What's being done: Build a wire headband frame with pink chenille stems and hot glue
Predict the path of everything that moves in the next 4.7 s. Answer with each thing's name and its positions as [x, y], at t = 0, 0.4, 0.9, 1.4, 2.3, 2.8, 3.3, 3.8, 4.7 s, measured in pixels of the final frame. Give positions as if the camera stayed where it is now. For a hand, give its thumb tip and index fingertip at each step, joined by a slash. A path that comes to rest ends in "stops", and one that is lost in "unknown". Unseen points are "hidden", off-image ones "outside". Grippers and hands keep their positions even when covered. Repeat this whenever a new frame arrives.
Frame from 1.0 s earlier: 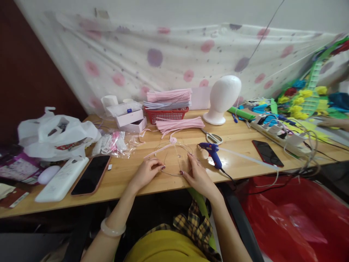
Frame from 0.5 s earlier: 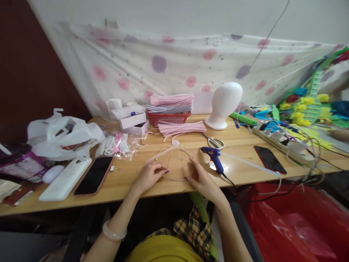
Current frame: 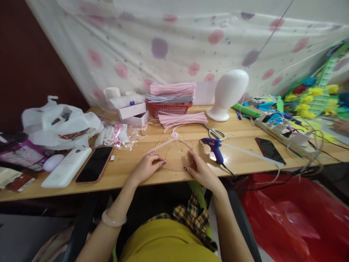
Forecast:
wire dome frame with attached pink chenille stem: [175, 151] [174, 153] [173, 153] [174, 153] [174, 153] [174, 153] [170, 151] [171, 158] [172, 160]
left hand: [164, 162]/[165, 164] [165, 164]/[166, 165] [165, 165]/[166, 167] [165, 165]/[166, 167] [164, 164]/[165, 168] [164, 164]/[165, 167] [154, 157]/[156, 158] stops

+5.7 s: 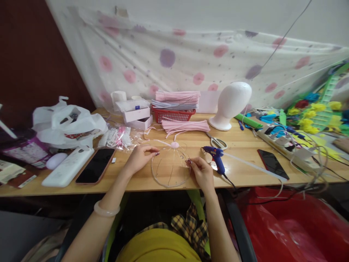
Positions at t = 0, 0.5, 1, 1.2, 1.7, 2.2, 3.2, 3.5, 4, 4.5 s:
wire dome frame with attached pink chenille stem: [172, 164] [171, 165] [171, 165] [170, 165] [170, 165] [170, 164] [173, 167] [171, 171] [172, 170] [153, 167]
left hand: [156, 153]/[159, 152] [155, 152]/[157, 154] [155, 152]/[157, 153] [154, 152]/[157, 153] [157, 152]/[159, 152] [165, 140]/[166, 145] [171, 147]/[171, 151] [173, 150]/[175, 153] [172, 158]/[173, 159] [165, 152]/[168, 152]
right hand: [189, 161]/[187, 163] [188, 162]/[186, 163] [190, 163]/[189, 159] [198, 162]/[196, 157] [189, 162]/[188, 165] [189, 162]/[187, 166] [174, 153]/[173, 151] [175, 152]/[171, 153] [174, 148]/[171, 149] [168, 149]/[167, 153]

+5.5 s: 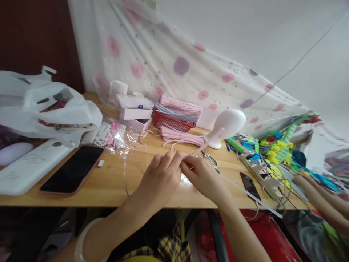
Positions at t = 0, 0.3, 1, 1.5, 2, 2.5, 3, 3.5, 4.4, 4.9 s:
wire dome frame with attached pink chenille stem: [153, 172] [153, 171] [155, 170] [155, 170] [163, 176] [161, 178] [168, 178] [173, 187] [187, 183] [187, 178]
left hand: [176, 166]/[180, 163] [177, 166]/[181, 162] [178, 166]/[181, 164] [174, 165]/[175, 170] [173, 158]/[175, 166] [169, 155]/[171, 166] [173, 163]/[171, 174] [174, 168]/[172, 182] [177, 162]/[177, 171] [185, 157]/[187, 156]
right hand: [181, 161]/[183, 173] [182, 161]/[184, 171] [183, 160]/[186, 168] [183, 157]/[184, 168] [176, 144]/[176, 153] [178, 135]/[176, 150] [214, 130]/[204, 151] [205, 129]/[204, 150] [220, 128]/[219, 144] [200, 123]/[203, 129]

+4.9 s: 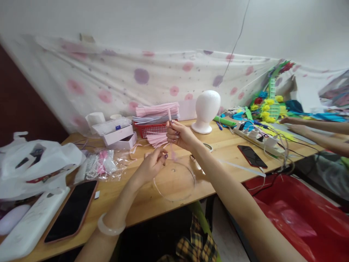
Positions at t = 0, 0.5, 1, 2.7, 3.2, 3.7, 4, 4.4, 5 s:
wire dome frame with attached pink chenille stem: [174, 176] [179, 180] [178, 170] [161, 173] [158, 166] [161, 170] [160, 173] [167, 173] [175, 181]
left hand: [167, 157]/[171, 156] [172, 158]/[171, 164] [164, 157]/[164, 164] unknown
right hand: [167, 122]/[170, 127] [160, 122]/[166, 127] [187, 116]/[191, 121] [159, 144]/[167, 152] [159, 138]/[158, 139] [157, 144]/[166, 152] [157, 145]/[162, 154] [157, 149]/[164, 156] [161, 145]/[171, 147]

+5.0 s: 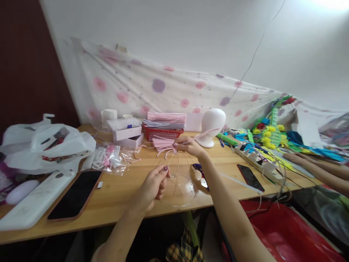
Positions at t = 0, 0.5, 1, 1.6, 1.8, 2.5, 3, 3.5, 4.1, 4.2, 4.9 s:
wire dome frame with attached pink chenille stem: [178, 182] [177, 171] [179, 172] [177, 174] [160, 175] [160, 178] [160, 172] [156, 179] [159, 186] [162, 186] [156, 183]
left hand: [170, 167]/[167, 176] [171, 157]/[168, 166] [170, 156]/[166, 169] [167, 161]/[169, 157] [169, 158]/[171, 161] [163, 158]/[163, 166] [154, 153]/[155, 150] [156, 170]/[159, 163] [157, 165]/[158, 174] [158, 167]/[158, 177] [158, 171]/[162, 176]
right hand: [171, 147]/[178, 151] [169, 146]/[177, 152] [182, 131]/[179, 133] [176, 141]/[182, 149] [169, 146]/[176, 155] [165, 141]/[172, 151] [165, 148]/[172, 157] [162, 155]/[166, 163] [160, 152]/[169, 162] [162, 153]/[170, 162] [168, 148]/[169, 158]

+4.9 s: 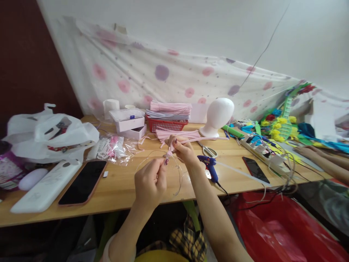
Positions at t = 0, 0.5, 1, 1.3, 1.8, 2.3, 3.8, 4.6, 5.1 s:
wire dome frame with attached pink chenille stem: [161, 175] [167, 169] [160, 174] [164, 178] [167, 185] [177, 207] [121, 204] [127, 185] [130, 179]
left hand: [163, 163]/[167, 167] [152, 154]/[155, 164] [162, 160]/[161, 156] [168, 159]/[161, 159] [175, 167]/[179, 165] [177, 168]/[180, 168] [179, 194]/[177, 202] [170, 184]/[167, 198] [165, 191]/[176, 190]
right hand: [173, 139]/[173, 150] [174, 136]/[176, 145] [168, 146]/[170, 155] [167, 151]/[173, 163] [174, 156]/[179, 166] [175, 155]/[176, 163] [191, 192]/[200, 209] [175, 222]/[183, 245] [179, 191]/[173, 226]

